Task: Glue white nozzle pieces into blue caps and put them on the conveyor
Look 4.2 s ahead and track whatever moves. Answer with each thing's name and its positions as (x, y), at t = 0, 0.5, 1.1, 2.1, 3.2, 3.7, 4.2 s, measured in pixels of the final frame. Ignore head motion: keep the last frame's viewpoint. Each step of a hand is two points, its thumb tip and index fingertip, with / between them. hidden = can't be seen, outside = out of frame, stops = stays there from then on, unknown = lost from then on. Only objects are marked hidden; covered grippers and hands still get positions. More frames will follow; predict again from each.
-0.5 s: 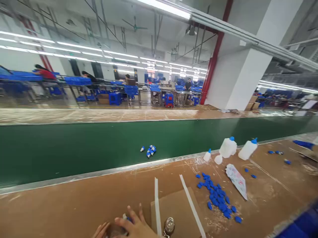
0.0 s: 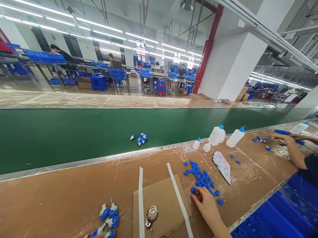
blue and white nozzle piece: hidden hidden outside outside (129, 229) (136, 235) (127, 182)
small blue cap: (193, 190) (187, 187) (187, 184) (148, 205) (143, 221) (139, 231) hidden
right hand: (195, 193)/(193, 191) (187, 187)/(185, 185) (182, 185)/(188, 185) (145, 210)/(152, 207) unknown

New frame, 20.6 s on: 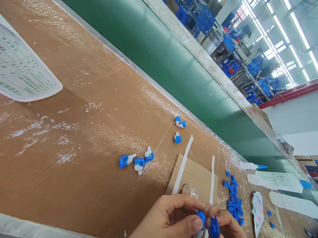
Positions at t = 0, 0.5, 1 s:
blue and white nozzle piece: (200, 219) (195, 220) (178, 151)
small blue cap: hidden (200, 221) (179, 153)
left hand: (205, 222)/(207, 212) (206, 230)/(202, 213) (182, 151)/(179, 151)

